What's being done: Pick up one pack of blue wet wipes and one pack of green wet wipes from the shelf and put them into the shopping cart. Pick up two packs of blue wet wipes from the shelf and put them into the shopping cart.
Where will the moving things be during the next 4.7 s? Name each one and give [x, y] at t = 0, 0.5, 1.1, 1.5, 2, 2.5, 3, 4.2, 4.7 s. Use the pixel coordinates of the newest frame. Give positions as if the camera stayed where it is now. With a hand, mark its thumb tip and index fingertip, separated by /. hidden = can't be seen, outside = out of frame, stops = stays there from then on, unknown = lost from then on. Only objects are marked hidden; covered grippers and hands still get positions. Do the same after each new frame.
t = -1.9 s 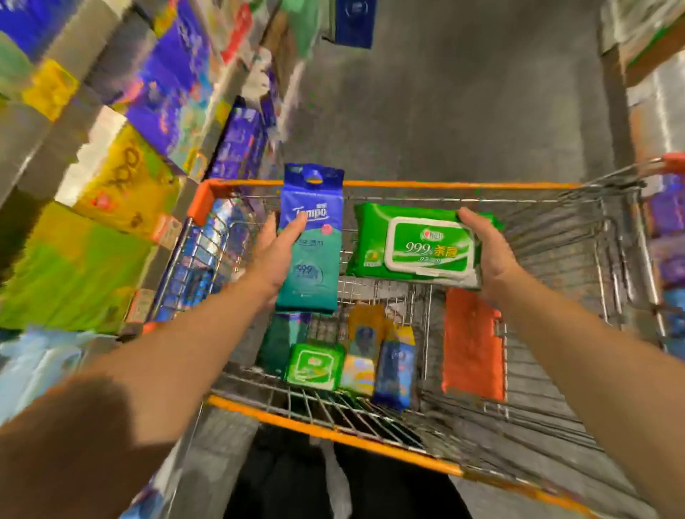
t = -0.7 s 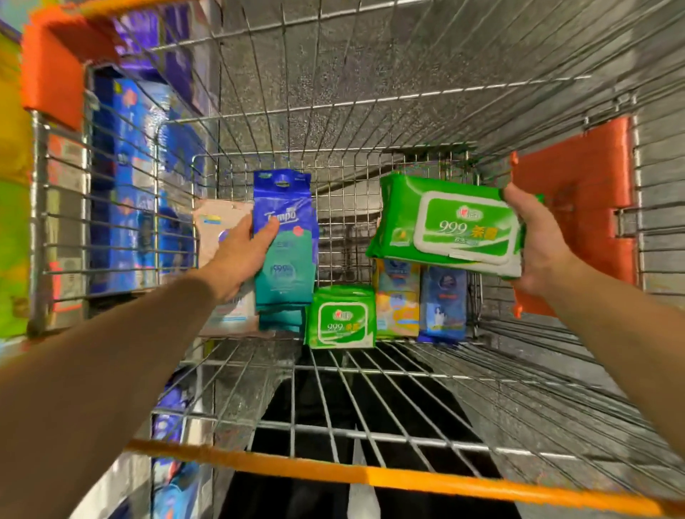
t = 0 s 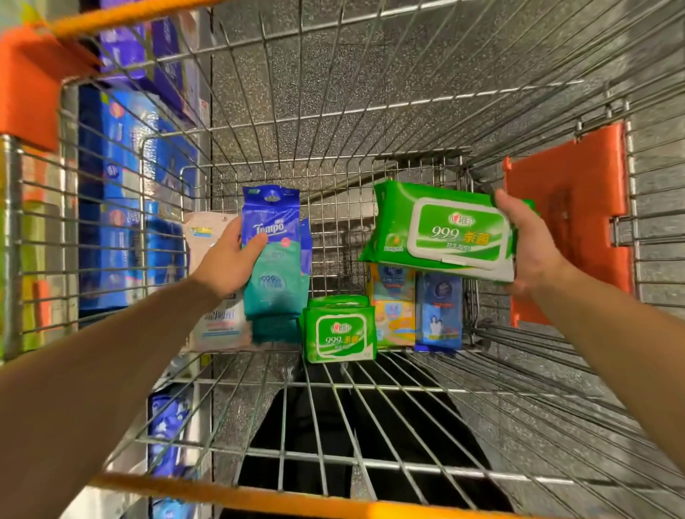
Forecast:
blue and teal Tempo wipes pack: [274, 253] [288, 297] [297, 307] [289, 304] [291, 307] [284, 317] stops
large green wet wipes pack: [445, 231] [440, 237] [352, 220] [349, 223] [342, 252] stops
left hand: [264, 232]/[262, 221] [284, 280]/[275, 288] [320, 296]/[299, 244] [303, 290]/[295, 246] [312, 293]/[295, 242] [274, 288]/[248, 285] unknown
right hand: [494, 194]/[458, 209] [480, 201]/[450, 218] [332, 192]/[347, 196] [325, 202]/[337, 209] [304, 222]/[326, 197] [344, 276]/[385, 288] unknown

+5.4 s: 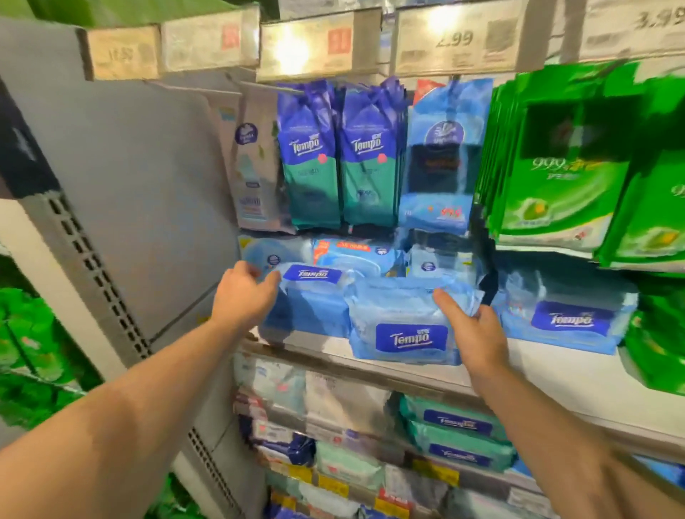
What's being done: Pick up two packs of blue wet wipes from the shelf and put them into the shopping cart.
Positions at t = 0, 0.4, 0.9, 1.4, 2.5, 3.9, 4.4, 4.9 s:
light blue Tempo wipes pack: [308, 299] [310, 299] [315, 288] [317, 297] outside hidden hidden hidden
light blue Tempo wipes pack: [412, 320] [410, 322] [410, 324] [424, 330] hidden hidden hidden hidden
left hand: [277, 272]/[259, 281] [304, 267]/[297, 298] [299, 236]/[304, 292] [285, 259]/[291, 273] outside unknown
right hand: [435, 286]/[446, 306] [439, 300]/[444, 302] [447, 297]/[453, 293] [479, 289]/[495, 295] unknown

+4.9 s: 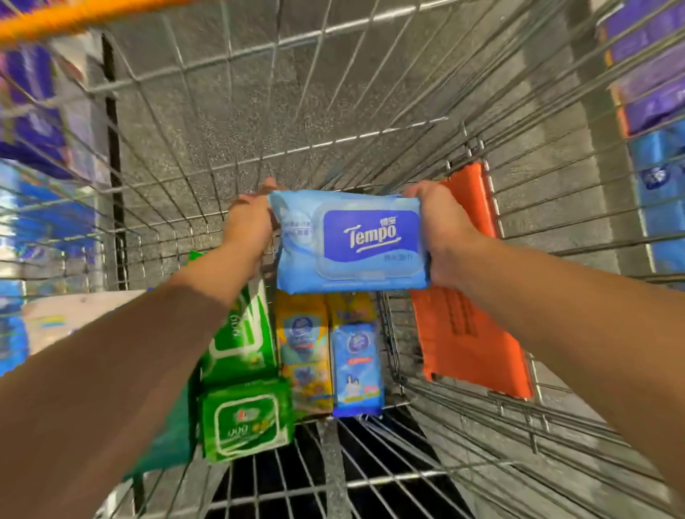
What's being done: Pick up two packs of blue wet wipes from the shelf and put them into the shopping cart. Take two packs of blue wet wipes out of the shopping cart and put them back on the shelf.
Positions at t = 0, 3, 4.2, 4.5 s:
light blue Tempo wipes pack: [351, 241] hidden [338, 213] [338, 213]

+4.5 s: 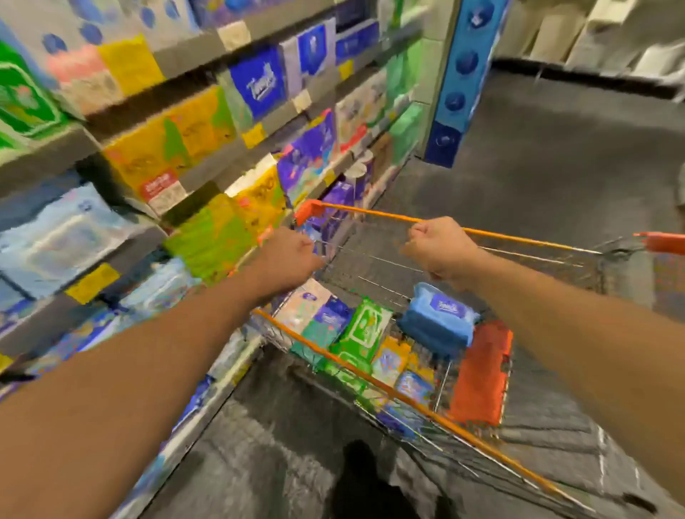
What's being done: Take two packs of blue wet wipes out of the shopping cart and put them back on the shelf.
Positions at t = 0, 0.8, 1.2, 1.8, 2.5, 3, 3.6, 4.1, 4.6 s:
blue and teal Tempo wipes pack: [322, 330] [322, 330] [321, 332] [304, 288] [308, 287] [309, 286] [303, 193] [51, 44] outside
blue and teal Tempo wipes pack: hidden hidden [347, 299] [328, 328] [325, 331] [337, 311] [361, 205] [191, 60] outside
left hand: [310, 253]/[302, 267] [337, 335]/[310, 320] [329, 334]/[308, 320] [313, 285]/[316, 287] [314, 275]/[314, 279] [311, 270]/[319, 282] [284, 152]/[298, 180] outside/[26, 6] outside
right hand: [415, 251]/[425, 262] [381, 318]/[387, 311] [354, 327]/[367, 318] [325, 330]/[331, 334] [319, 321]/[333, 332] [345, 292]/[338, 304] [377, 154]/[362, 193] outside/[178, 34] outside

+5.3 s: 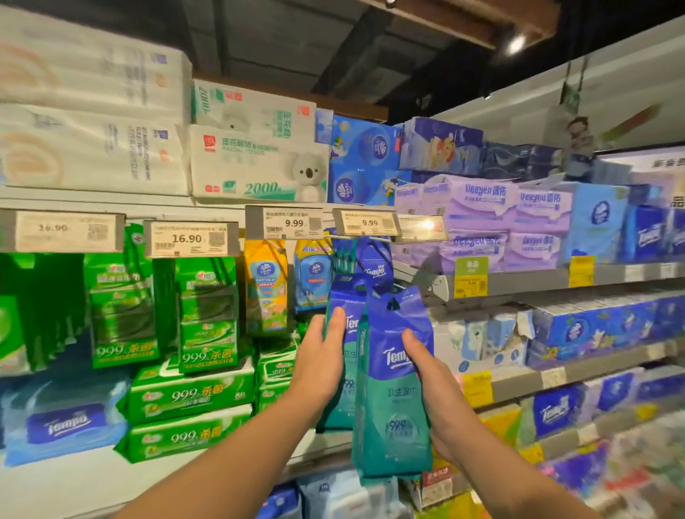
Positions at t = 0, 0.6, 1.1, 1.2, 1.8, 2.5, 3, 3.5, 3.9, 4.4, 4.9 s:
blue and teal Tempo wipes pack: [346, 353] [369, 322] [386, 316] [386, 315] [384, 310] [382, 305] [363, 308] [366, 302] hidden hidden hidden
blue and teal Tempo wipes pack: [394, 383] [416, 341] [437, 324] [438, 321] [436, 315] [445, 311] [437, 323] [432, 322] [416, 322] [411, 298] [388, 300]
left hand: [344, 306]/[352, 322] [383, 263]/[378, 271] [390, 255]/[384, 276] [388, 254]/[386, 272] [389, 251]/[386, 264] [390, 254]/[394, 260] [368, 237]/[347, 246] [367, 242]/[344, 247] [396, 268]/[403, 277] [393, 250]/[397, 242] [375, 247]/[361, 253]
right hand: [399, 336]/[377, 340] [406, 305]/[392, 311] [425, 290]/[411, 298] [427, 287]/[414, 294] [430, 287]/[411, 290] [436, 283]/[429, 287] [429, 297]/[412, 303] [422, 295]/[412, 302] [407, 285]/[404, 280] [403, 245]/[406, 233] [394, 244]/[392, 235]

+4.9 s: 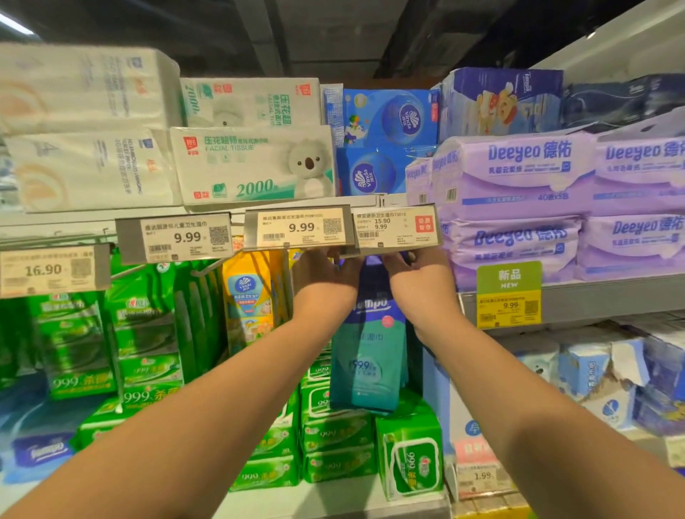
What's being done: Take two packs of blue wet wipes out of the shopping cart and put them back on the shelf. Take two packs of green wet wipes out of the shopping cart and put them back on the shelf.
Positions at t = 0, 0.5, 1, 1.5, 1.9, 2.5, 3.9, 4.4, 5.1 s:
blue and teal Tempo wipes pack: [368, 332] [383, 334] [357, 366] hidden hidden hidden hidden hidden hidden
left hand: [356, 254]/[345, 262] [358, 262]/[338, 280] [443, 443]/[414, 474] unknown
right hand: [384, 249]/[381, 235] [385, 275]/[402, 254] [503, 501]/[506, 511] unknown

